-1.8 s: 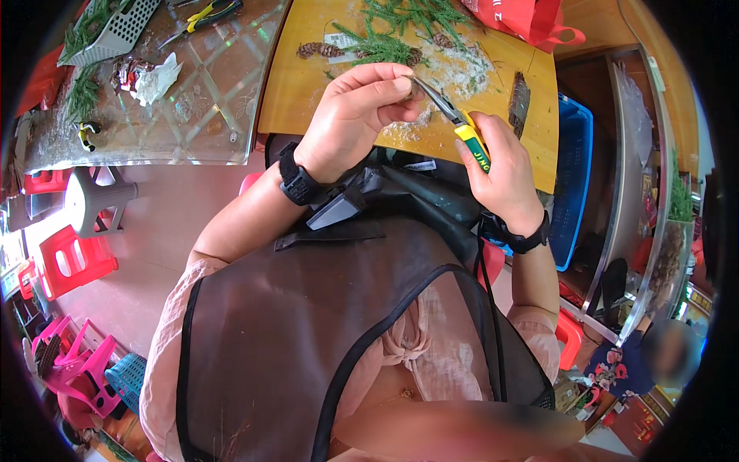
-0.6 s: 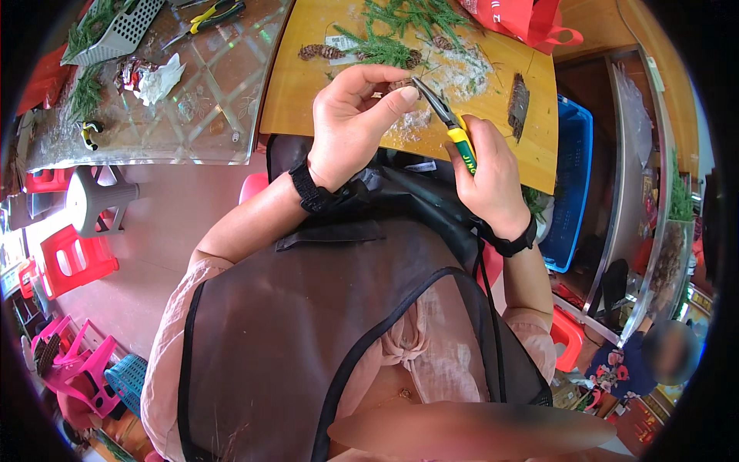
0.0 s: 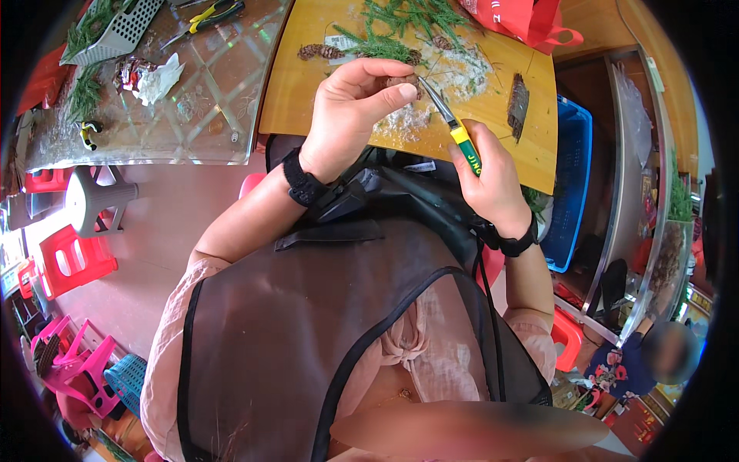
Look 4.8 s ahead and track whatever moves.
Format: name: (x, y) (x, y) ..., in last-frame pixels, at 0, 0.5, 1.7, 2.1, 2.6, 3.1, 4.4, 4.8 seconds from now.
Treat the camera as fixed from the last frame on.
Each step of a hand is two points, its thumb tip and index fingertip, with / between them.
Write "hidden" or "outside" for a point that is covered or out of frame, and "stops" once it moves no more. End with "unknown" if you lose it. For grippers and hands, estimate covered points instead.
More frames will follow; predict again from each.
yellow and green needle-nose pliers: (455, 126) (460, 126) (469, 95) stops
small brown pine cone with wire: (402, 85) (408, 86) (423, 96) (420, 98) (423, 101) (425, 97) (457, 103) (465, 104)
green pine sprig: (381, 47) (381, 47) (381, 47) (381, 47) (381, 47) (381, 47) (381, 47) (411, 50)
left hand: (403, 82)/(409, 69) (412, 94)/(406, 74) (410, 98)/(416, 83) (419, 105)/(415, 89) (423, 109)/(420, 95) (416, 98)/(421, 89) (334, 53)/(335, 37) (378, 58)/(384, 41)
right hand: (454, 148)/(462, 126) (459, 150)/(467, 129) (460, 91)/(461, 67) (454, 96)/(459, 91) (447, 98)/(452, 91) (455, 93)/(450, 83) (456, 108)/(445, 87) (466, 111)/(456, 90)

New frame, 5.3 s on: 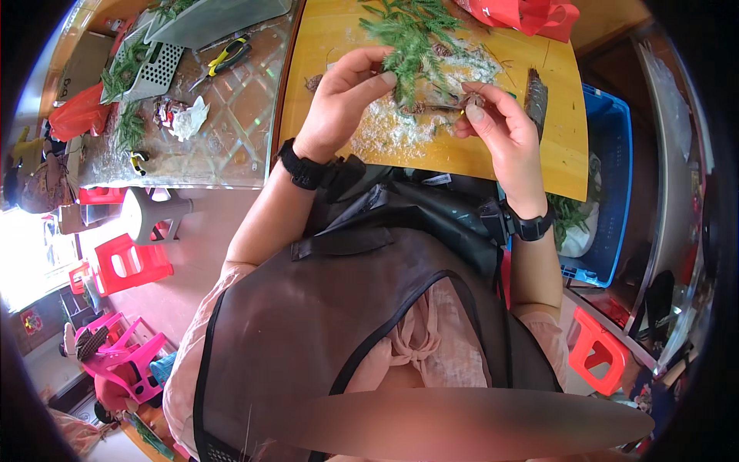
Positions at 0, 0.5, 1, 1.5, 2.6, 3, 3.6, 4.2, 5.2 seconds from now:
small brown pine cone with wire: (472, 102) (448, 116) (446, 115) (451, 120) (462, 112) (460, 122) (454, 127) stops
green pine sprig: (412, 62) (409, 85) (412, 90) (416, 95) (411, 110) (408, 119) (407, 109) (415, 107) (416, 111)
left hand: (388, 73)/(397, 67) (392, 85)/(412, 89) (399, 101)/(413, 97) (402, 100)/(417, 93) (415, 117)/(431, 118) (419, 116)/(425, 118) (417, 114)/(419, 109) (414, 111)/(417, 98) (421, 122)/(424, 112)
right hand: (471, 112)/(463, 90) (448, 125)/(447, 98) (445, 125)/(444, 102) (449, 124)/(443, 106) (463, 121)/(457, 99) (455, 133)/(448, 112) (448, 138)/(445, 114) (456, 140)/(454, 119) (449, 137)/(453, 119)

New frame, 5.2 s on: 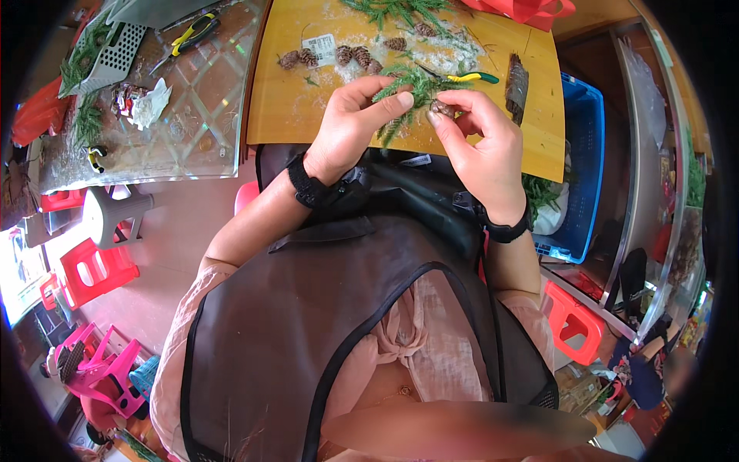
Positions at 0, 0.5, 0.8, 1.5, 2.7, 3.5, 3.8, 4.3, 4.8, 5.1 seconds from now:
small brown pine cone with wire: (443, 110) (454, 113) (444, 110) (455, 114) (429, 107) (423, 111) (425, 111) (443, 98) (438, 90) (426, 92)
green pine sprig: (413, 88) (407, 87) (407, 87) (413, 77) (412, 86) (407, 92) (411, 95) (424, 111) (417, 96) (419, 96)
left hand: (409, 101)/(410, 90) (414, 108)/(409, 95) (407, 102)/(406, 92) (404, 96)/(401, 71) (413, 110)/(402, 90) (400, 100)/(395, 90) (395, 88)/(399, 78) (412, 101)/(430, 103) (398, 96)/(411, 85) (396, 95)/(405, 78)
right hand: (439, 116)/(444, 98) (456, 118)/(454, 95) (442, 116)/(444, 96) (470, 102)/(445, 99) (445, 100)/(437, 93) (436, 109)/(433, 99) (438, 106)/(435, 97) (464, 95)/(456, 85) (430, 117)/(437, 115) (434, 108)/(442, 90)

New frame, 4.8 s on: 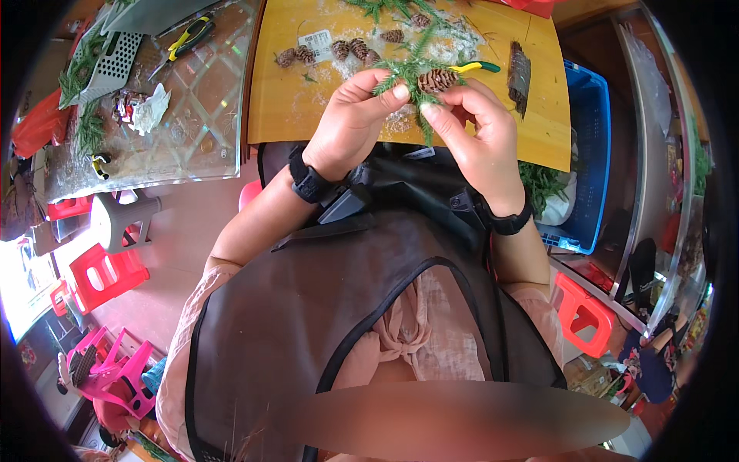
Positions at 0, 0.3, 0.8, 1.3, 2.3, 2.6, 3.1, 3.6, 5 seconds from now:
small brown pine cone with wire: (436, 81) (425, 83) (409, 76) (421, 83) (428, 85) (389, 46) (416, 62) (429, 70) (391, 102)
green pine sprig: (416, 88) (418, 88) (423, 90) (419, 86) (414, 89) (394, 68) (425, 81) (433, 82) (404, 104)
left hand: (397, 89)/(409, 77) (394, 88)/(402, 70) (395, 80)/(408, 75) (393, 86)/(397, 89) (401, 87)/(405, 91) (369, 62)/(374, 65) (389, 82)/(395, 84) (407, 92)/(412, 101) (422, 123)/(415, 95)
right hand: (430, 108)/(437, 107) (433, 99)/(441, 81) (442, 97)/(454, 64) (459, 78)/(466, 45) (452, 82)/(459, 45) (435, 101)/(433, 84) (412, 100)/(414, 85) (417, 97)/(413, 89) (426, 127)/(430, 127)

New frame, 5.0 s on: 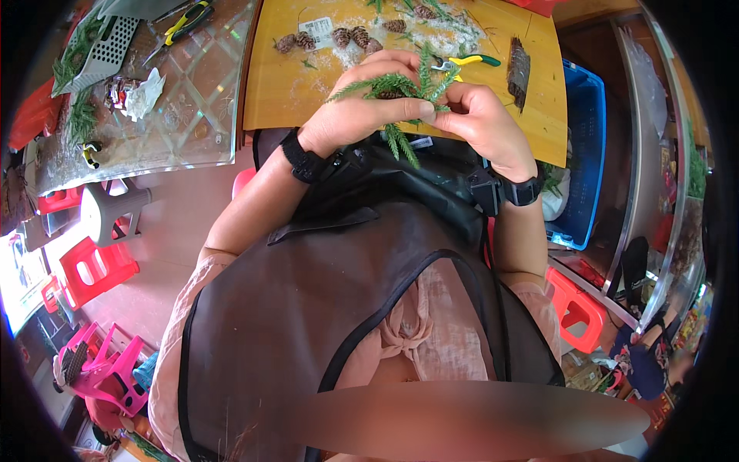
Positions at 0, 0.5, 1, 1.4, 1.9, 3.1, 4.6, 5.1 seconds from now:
yellow and green needle-nose pliers: (455, 67) (455, 67) (455, 67) (475, 41) (446, 77) (464, 157) (503, 194) (467, 172)
small brown pine cone with wire: (393, 90) (395, 85) hidden hidden hidden hidden (418, 125) hidden
green pine sprig: (405, 92) (408, 88) (385, 71) (381, 68) (397, 94) (392, 78) (419, 139) (395, 99)
left hand: (424, 111)/(417, 84) (422, 98)/(415, 83) (403, 71)/(405, 68) (403, 67)/(407, 62) (421, 98)/(426, 94) (414, 78)/(415, 70) (356, 83)/(361, 64) (397, 102)/(394, 86)
right hand: (427, 115)/(431, 116) (426, 108)/(433, 108) (468, 96)/(477, 88) (489, 75)/(499, 75) (471, 86)/(431, 67) (459, 140)/(470, 123) (495, 146)/(500, 128) (456, 167)/(460, 147)

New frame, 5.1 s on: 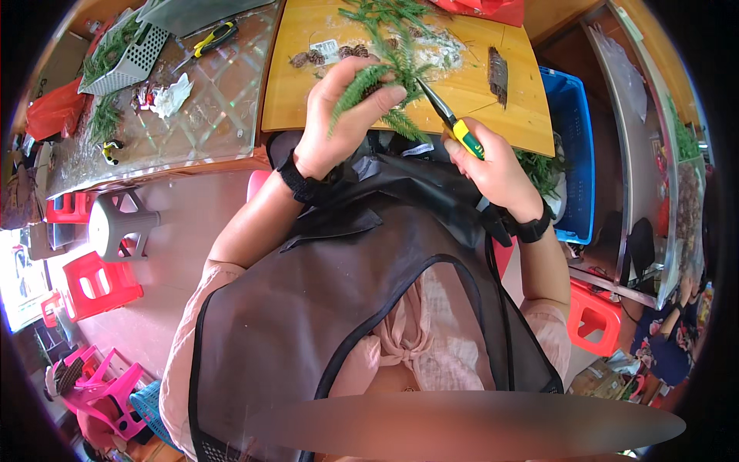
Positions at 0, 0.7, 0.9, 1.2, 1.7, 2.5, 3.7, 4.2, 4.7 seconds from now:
green pine sprig: (391, 84) (396, 99) (384, 86) (386, 98) (380, 80) (381, 83) (382, 95) (382, 94) (375, 85)
left hand: (393, 85)/(389, 76) (381, 94)/(401, 93) (381, 86)/(388, 73) (366, 84)/(389, 86) (374, 82)/(373, 71) (374, 88)/(368, 75) (385, 90)/(380, 81) (386, 99)/(374, 84) (379, 85)/(377, 77)
right hand: (450, 149)/(451, 133) (456, 132)/(463, 110) (441, 153)/(442, 142) (452, 133)/(459, 109) (438, 157)/(439, 145) (437, 163)/(435, 150) (477, 136)/(471, 107) (457, 163)/(454, 145) (472, 141)/(477, 112)

